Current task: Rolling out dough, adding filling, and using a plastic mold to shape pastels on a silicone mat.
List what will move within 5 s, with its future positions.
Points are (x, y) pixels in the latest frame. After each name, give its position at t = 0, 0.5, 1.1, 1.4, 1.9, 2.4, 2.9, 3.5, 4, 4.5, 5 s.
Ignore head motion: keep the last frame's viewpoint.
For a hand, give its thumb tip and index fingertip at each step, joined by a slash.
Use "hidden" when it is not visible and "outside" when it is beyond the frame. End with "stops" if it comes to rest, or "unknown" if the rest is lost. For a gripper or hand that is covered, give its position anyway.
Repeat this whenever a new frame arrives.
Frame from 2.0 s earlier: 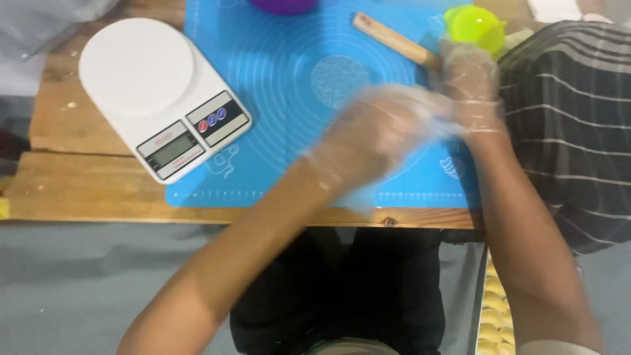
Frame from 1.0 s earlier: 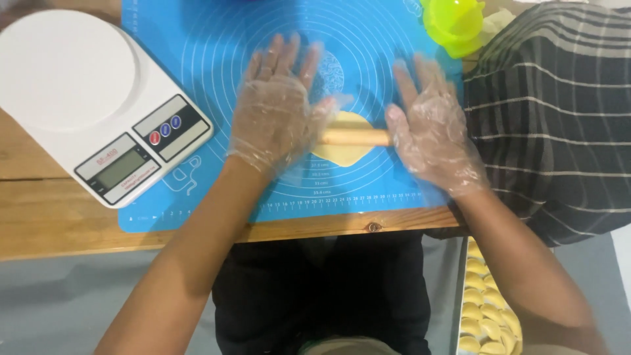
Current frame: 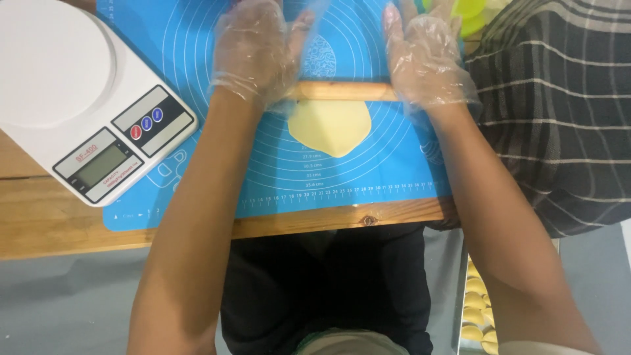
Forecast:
wooden rolling pin: (340, 91) (339, 81) (343, 99) (344, 98) (343, 66) (344, 72) (343, 107) (345, 68) (341, 122) (332, 95) (331, 78)
left hand: (312, 7)/(282, 38) (280, 31)/outside (325, 47)/(295, 9) (323, 62)/(291, 20) outside/(284, 25) (296, 29)/outside (297, 102)/(293, 93) (333, 43)/(293, 52) (320, 88)/(298, 82) (321, 20)/outside outside
right hand: (395, 7)/outside (403, 24)/outside (392, 31)/(392, 27) (388, 34)/(395, 23) outside/(411, 23) outside/(407, 28) (380, 75)/(384, 49) outside (361, 98)/(370, 82) (357, 42)/outside (357, 0)/outside

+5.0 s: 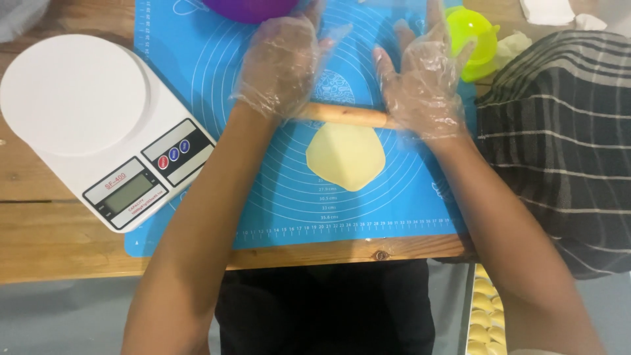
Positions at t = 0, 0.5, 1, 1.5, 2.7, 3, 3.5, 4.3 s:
wooden rolling pin: (349, 115) (351, 140) (357, 110) (356, 139) (357, 179) (359, 190) (362, 205) (362, 175)
left hand: (336, 37)/outside (334, 95)/(326, 54) (346, 64)/(311, 58) (345, 93)/(314, 88) (319, 161)/(302, 116) (328, 176)/(306, 129) (343, 201)/(307, 154) (332, 152)/(312, 100)
right hand: (377, 49)/(400, 26) (375, 115)/(383, 69) (388, 56)/(397, 38) (393, 79)/(437, 29) (400, 157)/(395, 126) (400, 174)/(402, 140) (400, 197)/(417, 154) (403, 139)/(405, 97)

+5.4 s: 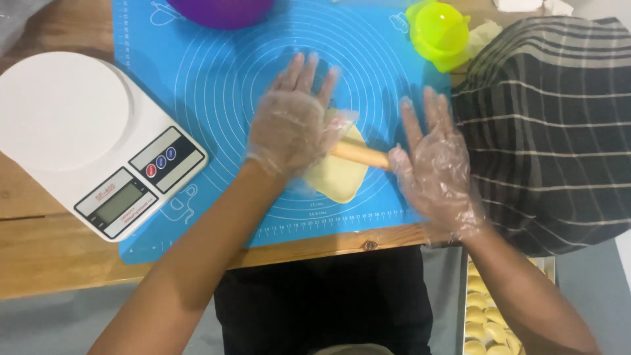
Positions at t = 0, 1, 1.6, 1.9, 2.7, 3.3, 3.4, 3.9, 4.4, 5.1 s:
wooden rolling pin: (357, 153) (367, 118) (357, 146) (353, 173) (338, 169) (343, 111) (343, 113) (343, 170) (344, 128) (347, 140)
left hand: (355, 119)/(336, 66) (371, 39)/outside (354, 98)/(326, 41) (329, 152)/(315, 99) (315, 173)/(291, 114) (331, 47)/(289, 2) (323, 48)/(290, 3) (325, 160)/(287, 109) (330, 79)/(291, 37) (322, 115)/(291, 65)
right hand: (394, 151)/(408, 101) (408, 86)/(442, 43) (384, 153)/(401, 101) (384, 208)/(384, 156) (361, 175)/(363, 118) (381, 44)/(406, 4) (381, 43)/(385, 26) (372, 171)/(366, 121) (371, 88)/(376, 68) (379, 117)/(368, 81)

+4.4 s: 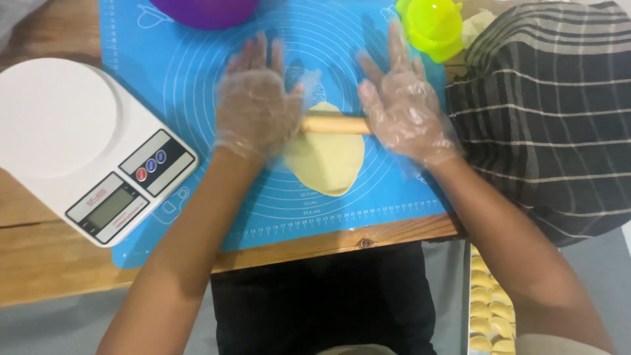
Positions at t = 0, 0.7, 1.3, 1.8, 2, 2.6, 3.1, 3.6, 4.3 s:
wooden rolling pin: (335, 124) (337, 136) (335, 105) (333, 149) (335, 162) (338, 161) (358, 179) (371, 201) (467, 61)
left hand: (318, 75)/(277, 33) (310, 111)/(277, 61) (312, 46)/(277, 19) (318, 155)/(280, 103) (318, 192)/(286, 131) (315, 126)/(283, 76) (342, 188)/(306, 133) (367, 233)/(337, 179) (313, 115)/(315, 121)
right hand: (360, 83)/(366, 62) (367, 112)/(357, 75) (370, 46)/(375, 66) (370, 136)/(367, 90) (375, 158)/(376, 107) (355, 111)/(360, 66) (379, 135)/(361, 96) (399, 171)/(393, 131) (449, 166)/(461, 133)

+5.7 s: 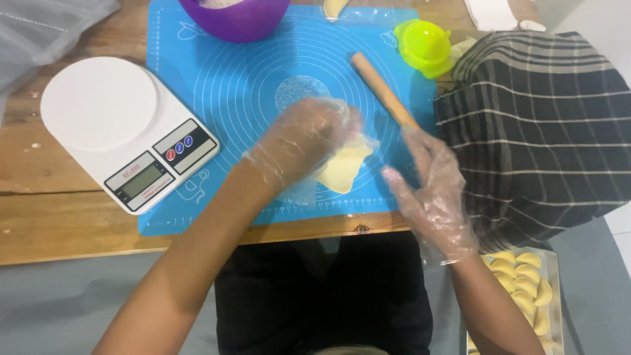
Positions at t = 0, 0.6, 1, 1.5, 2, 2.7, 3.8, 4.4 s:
wooden rolling pin: (401, 116) (403, 115) (403, 115) (403, 115) (400, 114) (331, 166) (343, 126) (344, 116)
flat yellow dough piece: (342, 163) (349, 150) (333, 153) stops
left hand: (349, 125)/(346, 134) (315, 131)/(316, 137) (286, 145)/(287, 146) (282, 141)/(278, 143) (358, 186)/(353, 145) (322, 138)/(304, 98) (329, 62)/(313, 59) (296, 40)/(303, 36)
right hand: (382, 175)/(399, 134) (382, 155)/(379, 146) (365, 148)/(352, 140) (352, 137)/(350, 121) (409, 150)/(418, 124) (372, 174)/(362, 160) (391, 80)/(393, 93) (404, 64)/(410, 71)

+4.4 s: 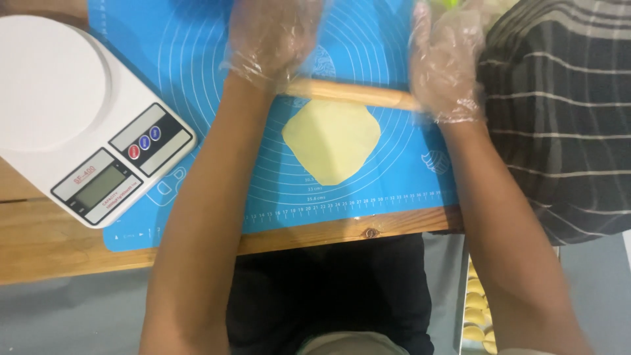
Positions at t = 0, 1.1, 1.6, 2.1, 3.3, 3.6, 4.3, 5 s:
wooden rolling pin: (350, 94) (353, 95) (353, 88) (355, 76) (335, 106) (336, 88) (340, 81) (348, 120)
left hand: outside (356, 33)/outside (340, 23)/outside outside (351, 36)/outside outside (310, 50)/(342, 32) (326, 79)/(347, 45)
right hand: (427, 23)/(433, 32) (385, 43)/(393, 20) (391, 24)/(395, 6) (398, 3)/outside (363, 57)/(376, 19) (373, 24)/(392, 18) (365, 44)/(379, 9) (381, 101)/(393, 95)

